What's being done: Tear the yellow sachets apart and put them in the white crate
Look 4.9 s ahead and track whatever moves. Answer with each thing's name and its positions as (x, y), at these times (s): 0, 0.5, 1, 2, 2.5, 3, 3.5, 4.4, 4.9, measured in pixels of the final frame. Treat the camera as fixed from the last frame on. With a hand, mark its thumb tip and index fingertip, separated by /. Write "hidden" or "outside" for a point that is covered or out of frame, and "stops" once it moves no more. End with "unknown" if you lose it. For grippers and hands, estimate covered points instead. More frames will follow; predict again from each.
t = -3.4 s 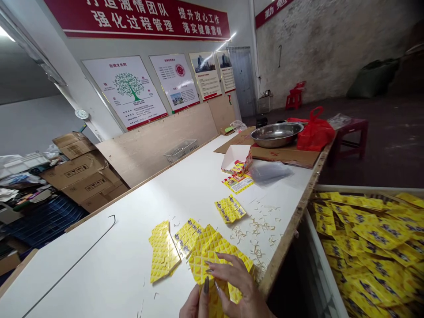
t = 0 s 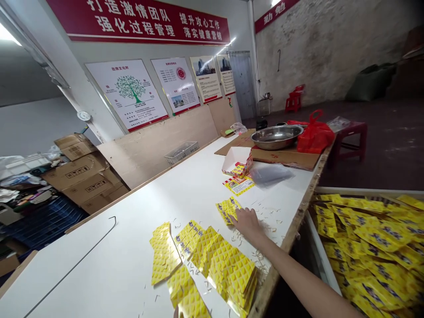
yellow patterned long sheet: (187, 294) (187, 294) (187, 294) (187, 294) (187, 294) outside outside outside outside
yellow printed piece with white back: (229, 210) (226, 208) (180, 292) outside (197, 315) (194, 286) (196, 288) (198, 289) (191, 291)
right hand: (233, 214)/(238, 215) (226, 209)/(229, 216) outside (208, 313)/(207, 299) (193, 307)/(197, 297) (188, 281)/(197, 286) (190, 287)/(201, 285) (194, 290)/(200, 290) (190, 286)/(196, 290)

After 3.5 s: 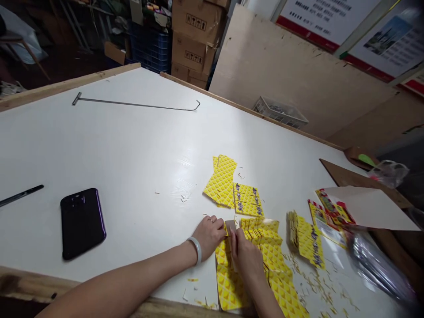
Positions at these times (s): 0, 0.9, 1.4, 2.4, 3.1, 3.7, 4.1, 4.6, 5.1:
yellow patterned long sheet: (227, 269) (227, 274) (227, 277) (227, 274) (227, 276) (227, 277) (228, 275) (224, 258) (223, 257)
yellow printed piece with white back: (232, 237) (231, 237) (231, 236) (234, 246) (234, 246) (234, 246) (236, 254) (237, 251) (237, 251)
left hand: (225, 234)/(222, 237) (224, 239)/(222, 237) (230, 250)/(228, 240) (202, 200)/(211, 195) (226, 242)/(220, 229) (227, 241)/(224, 241) (226, 239)/(226, 240) (223, 239)/(229, 243) (222, 240)/(231, 241)
right hand: (232, 233)/(236, 240) (230, 237)/(232, 240) (232, 232)/(233, 239) (235, 232)/(236, 242) (234, 238)/(236, 243) (235, 238)/(236, 244) (234, 247)/(241, 245) (236, 254)/(233, 262) (237, 256)/(233, 259)

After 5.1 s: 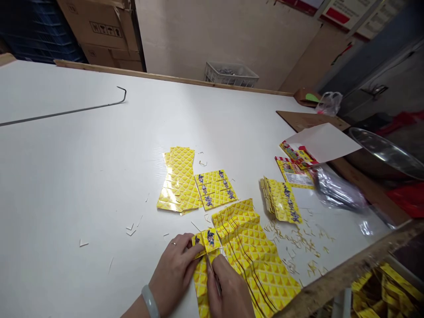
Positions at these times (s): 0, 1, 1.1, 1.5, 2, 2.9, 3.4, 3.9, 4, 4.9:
yellow patterned long sheet: (201, 274) (217, 290) (217, 288) (215, 282) (214, 281) (211, 280) stops
yellow printed piece with white back: (212, 262) (220, 281) (221, 280) (220, 275) (220, 275) (220, 275) (219, 272) stops
left hand: (194, 257)/(204, 251) (222, 313)/(212, 274) (219, 292)/(212, 274) (210, 281)/(210, 279) (210, 276)/(208, 276) (210, 285)/(211, 276) (207, 281)/(214, 273) (205, 281)/(216, 273) (204, 280)/(216, 273) (205, 286)/(216, 275)
right hand: (212, 270)/(209, 277) (222, 291)/(218, 278) (223, 288)/(218, 277) (224, 286)/(223, 291) (224, 287)/(224, 294) (225, 293)/(220, 258) (226, 294)/(222, 303) (227, 302)/(220, 285) stops

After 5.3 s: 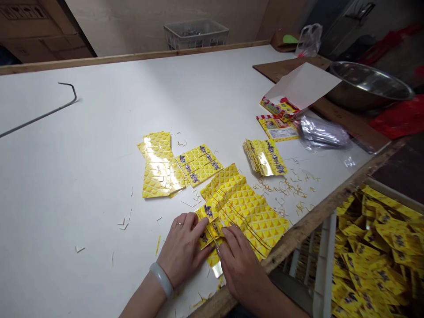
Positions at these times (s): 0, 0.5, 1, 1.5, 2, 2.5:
yellow printed piece with white back: (215, 233) (213, 233) (214, 235) (217, 242) (214, 241) (211, 238)
left hand: (210, 245)/(210, 225) (216, 259)/(208, 222) (205, 241)/(212, 225) (212, 247)/(212, 224) (210, 251)/(213, 219) (204, 253)/(202, 232)
right hand: (225, 256)/(215, 245) (222, 253)/(215, 243) (223, 256)/(217, 244) (233, 264)/(224, 242) (226, 256)/(214, 237) (220, 245)/(213, 239)

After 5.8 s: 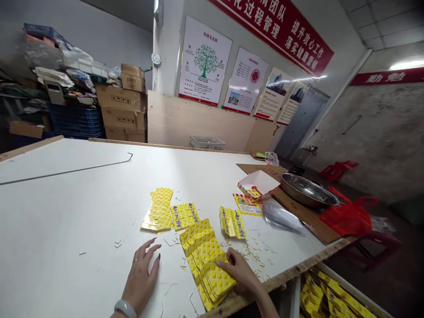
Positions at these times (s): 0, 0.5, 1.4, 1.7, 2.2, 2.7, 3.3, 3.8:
yellow patterned long sheet: (212, 261) (217, 253) (209, 272) (164, 280) (157, 273) (159, 275) (163, 283) (164, 286)
left hand: (157, 258)/(160, 247) (156, 258)/(158, 248) (169, 266)/(162, 242) (166, 292)/(162, 262) (159, 282)/(157, 290) (159, 282)/(158, 289) (160, 271)/(157, 254) (160, 259)/(159, 263)
right hand: (217, 262)/(229, 263) (226, 253)/(235, 260) (219, 256)/(221, 264) (177, 269)/(182, 279) (171, 283)/(163, 277) (167, 276)/(164, 278) (210, 248)/(217, 250) (167, 260)/(162, 258)

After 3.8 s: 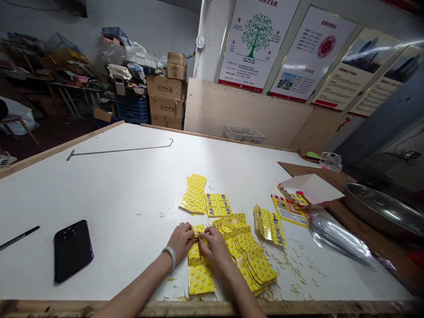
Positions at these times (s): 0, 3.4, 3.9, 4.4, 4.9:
yellow patterned long sheet: (200, 261) (214, 254) stops
yellow printed piece with white back: (270, 226) (242, 310) outside outside (248, 313)
left hand: (196, 236)/(194, 240) (240, 310)/(235, 287) unknown
right hand: (202, 239)/(197, 236) outside/(206, 313) outside/(228, 307) outside/(238, 292) (241, 305)/(232, 296)

